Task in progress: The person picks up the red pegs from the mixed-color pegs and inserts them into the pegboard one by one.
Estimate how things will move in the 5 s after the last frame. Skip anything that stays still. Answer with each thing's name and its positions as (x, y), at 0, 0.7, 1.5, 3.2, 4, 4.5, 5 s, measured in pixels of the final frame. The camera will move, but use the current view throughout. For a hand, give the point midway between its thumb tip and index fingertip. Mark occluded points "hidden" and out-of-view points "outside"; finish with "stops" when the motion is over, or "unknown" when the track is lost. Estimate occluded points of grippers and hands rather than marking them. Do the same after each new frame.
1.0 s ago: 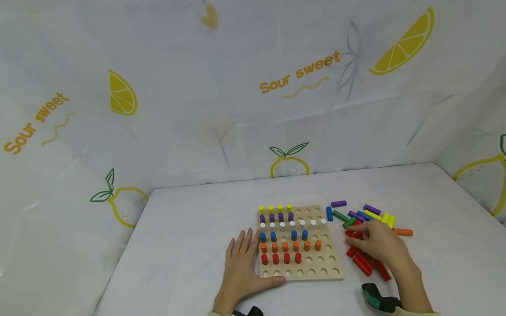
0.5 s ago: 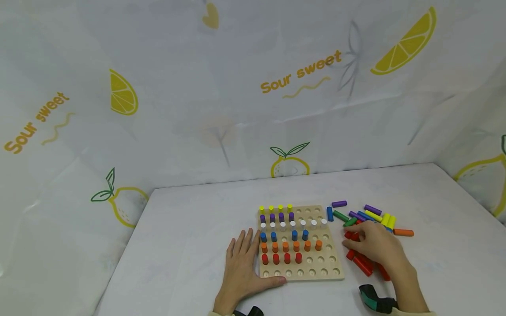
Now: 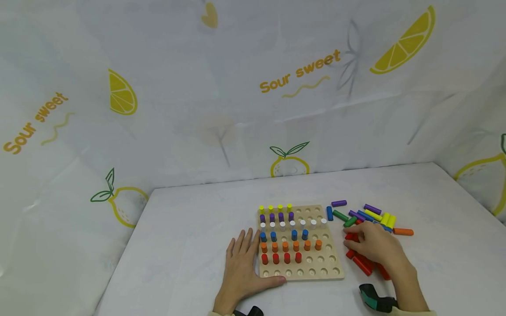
red peg: (352, 237) (351, 237) (347, 234) (330, 241) (317, 250) (311, 255) (310, 255)
right hand: (352, 240) (353, 241) (346, 239) (334, 243) (322, 252) (315, 257) (313, 257)

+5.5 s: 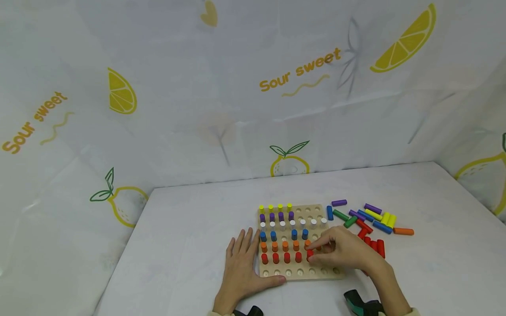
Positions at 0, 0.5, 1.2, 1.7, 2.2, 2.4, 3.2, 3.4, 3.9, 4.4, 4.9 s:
right hand: (313, 258) (313, 259) (313, 259) (319, 251) (339, 234) (347, 230) (368, 226) (368, 227) stops

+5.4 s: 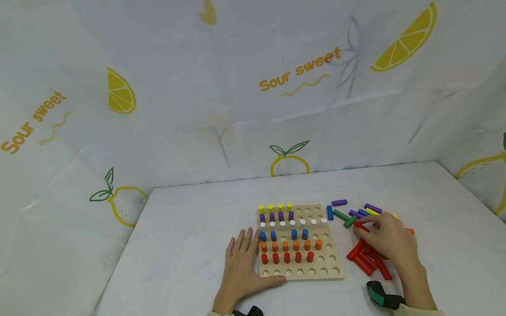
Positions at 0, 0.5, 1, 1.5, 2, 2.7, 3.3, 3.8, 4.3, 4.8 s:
red peg: (361, 226) (352, 223) (341, 229) (334, 235) (322, 250) (321, 254) stops
right hand: (366, 229) (358, 227) (346, 233) (339, 239) (327, 251) (325, 257) (326, 257) (326, 259) (326, 259) (333, 255)

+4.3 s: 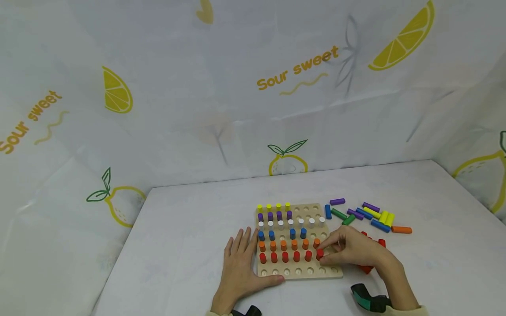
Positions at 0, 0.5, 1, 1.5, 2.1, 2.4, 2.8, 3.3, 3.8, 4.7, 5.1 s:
right hand: (324, 258) (331, 254) (348, 247) (364, 243) (383, 240) (389, 246) (390, 246) (389, 247) (388, 250) (386, 244) (381, 241)

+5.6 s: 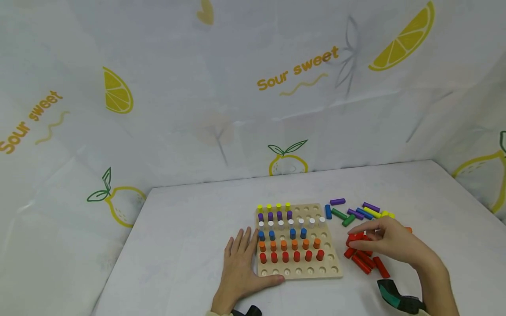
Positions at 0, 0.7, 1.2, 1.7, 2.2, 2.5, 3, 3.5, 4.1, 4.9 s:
red peg: (353, 239) (332, 251) stops
right hand: (356, 243) (336, 251) (335, 256) (336, 258) (339, 255) (349, 250) (362, 246) (354, 252) (350, 255) (346, 252)

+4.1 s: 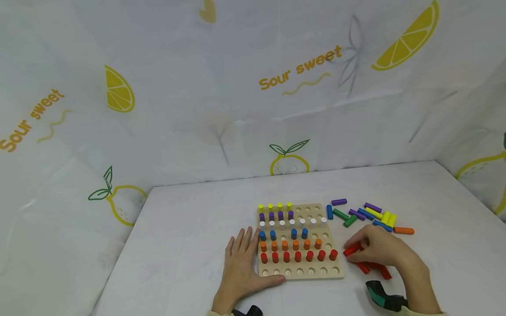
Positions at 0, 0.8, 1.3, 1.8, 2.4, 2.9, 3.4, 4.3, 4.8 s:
red peg: (352, 250) (349, 248) (346, 244) (342, 240) (346, 240) (345, 237) (336, 235) (305, 243) (282, 255)
right hand: (352, 255) (348, 253) (346, 249) (346, 245) (351, 244) (350, 242) (341, 239) (308, 247) (285, 258)

